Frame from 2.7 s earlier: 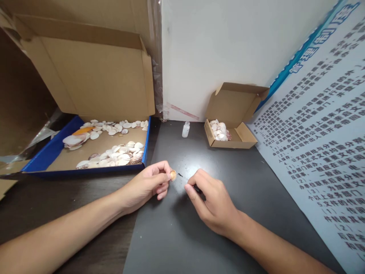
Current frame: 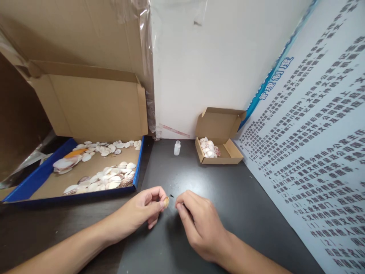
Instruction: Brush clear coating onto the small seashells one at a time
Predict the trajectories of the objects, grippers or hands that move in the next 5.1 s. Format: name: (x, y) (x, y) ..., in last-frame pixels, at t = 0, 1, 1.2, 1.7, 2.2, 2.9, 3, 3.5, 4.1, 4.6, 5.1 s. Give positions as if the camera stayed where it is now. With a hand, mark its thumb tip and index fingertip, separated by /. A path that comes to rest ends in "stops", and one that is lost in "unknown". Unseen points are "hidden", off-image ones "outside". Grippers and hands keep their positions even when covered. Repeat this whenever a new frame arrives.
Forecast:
coating brush with black cap handle: (184, 206) (184, 207) (181, 213) (185, 205) (181, 213) (183, 210) (181, 211) (184, 206) (181, 211) (186, 206) (179, 216)
right hand: (181, 208)/(177, 217) (181, 208)/(178, 217) (180, 214)/(176, 223) (181, 208)/(178, 217) (180, 218)/(177, 227) (187, 219)/(181, 221) (186, 221)/(179, 224) (188, 217)/(182, 220) (186, 220)/(178, 224) (188, 215)/(180, 218) (182, 225)/(174, 228)

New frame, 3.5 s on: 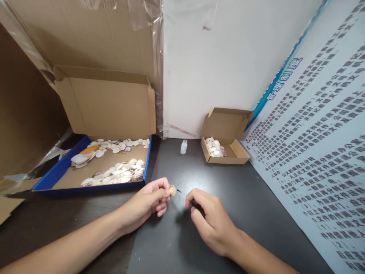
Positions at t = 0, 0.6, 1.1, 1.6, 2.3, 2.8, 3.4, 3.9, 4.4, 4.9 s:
small orange seashell: (172, 190) (172, 191) (173, 192) (173, 191) (173, 191) (172, 191) (173, 194) (175, 196) stops
coating brush with black cap handle: (192, 201) (189, 205) (193, 201) (187, 209) (188, 208) (190, 206) (189, 207) (193, 201) (192, 206) (194, 202)
left hand: (175, 191)/(167, 195) (175, 192)/(167, 196) (177, 193)/(168, 196) (178, 190)/(172, 195) (178, 191)/(171, 195) (178, 192)/(170, 194) (179, 194)/(172, 197) (180, 195)/(173, 200) (182, 197)/(172, 201) (182, 197)/(172, 201)
right hand: (196, 211)/(190, 213) (194, 214)/(186, 217) (195, 210)/(189, 212) (190, 219)/(183, 220) (192, 218)/(186, 221) (192, 215)/(186, 218) (193, 214)/(187, 218) (194, 211)/(190, 213) (193, 214)/(191, 217) (195, 210)/(192, 213)

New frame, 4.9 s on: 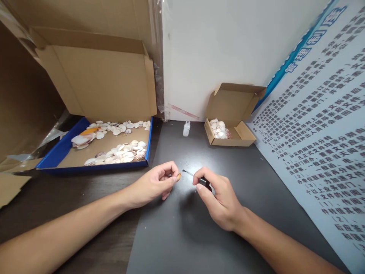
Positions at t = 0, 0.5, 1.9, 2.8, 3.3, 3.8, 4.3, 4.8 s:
coating brush with black cap handle: (198, 180) (195, 183) (197, 184) (193, 188) (196, 181) (193, 189) stops
right hand: (198, 187)/(195, 190) (195, 191)/(192, 193) (197, 191)/(192, 194) (195, 195)/(191, 200) (196, 189)/(193, 194) (195, 196)/(191, 201) stops

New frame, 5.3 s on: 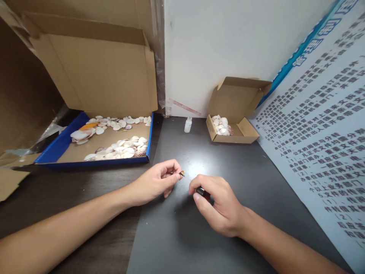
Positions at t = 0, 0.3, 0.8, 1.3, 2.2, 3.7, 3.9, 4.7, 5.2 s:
small orange seashell: (181, 175) (181, 174) (180, 174) (176, 175) (175, 170) (180, 170) stops
coating brush with black cap handle: (196, 187) (197, 184) (197, 177) (194, 181) (193, 183) (192, 187) (192, 186) (194, 186) (198, 178)
left hand: (186, 174)/(178, 178) (186, 172)/(178, 177) (187, 171)/(177, 177) (183, 174)/(175, 178) (179, 173)/(177, 170) (183, 171)/(178, 169) (183, 173)/(178, 172) (183, 170)/(178, 173) (184, 172)/(178, 175)
right hand: (197, 193)/(193, 198) (198, 189)/(194, 194) (198, 186)/(194, 190) (195, 192)/(190, 193) (198, 198)/(193, 199) (199, 200)/(192, 201) (198, 199)/(192, 201) (200, 199)/(194, 201) (202, 192)/(196, 193)

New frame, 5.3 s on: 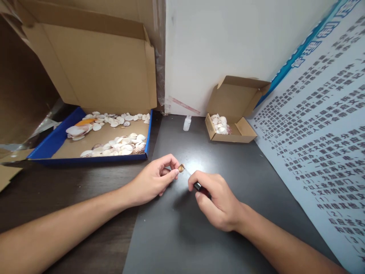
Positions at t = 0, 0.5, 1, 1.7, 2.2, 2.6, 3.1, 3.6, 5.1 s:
coating brush with black cap handle: (194, 182) (197, 176) (196, 177) (193, 184) (193, 185) (192, 188) (192, 189) (192, 188) (194, 186)
right hand: (200, 194)/(195, 194) (201, 192)/(195, 193) (201, 192)/(196, 193) (200, 198)/(194, 199) (199, 199)/(193, 200) (198, 201)/(192, 202) (198, 204)/(192, 205) (199, 201)/(193, 203) (201, 202)/(198, 204)

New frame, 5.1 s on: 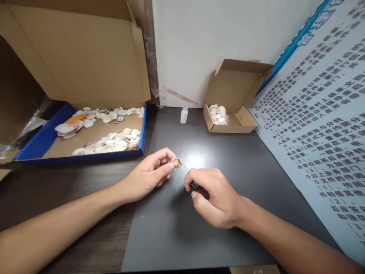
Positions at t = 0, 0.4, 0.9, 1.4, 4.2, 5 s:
coating brush with black cap handle: (191, 181) (194, 176) (192, 176) (188, 174) hidden (194, 176)
right hand: (198, 197)/(195, 199) (199, 190)/(195, 193) (196, 189)/(193, 190) (192, 186)/(186, 187) unknown

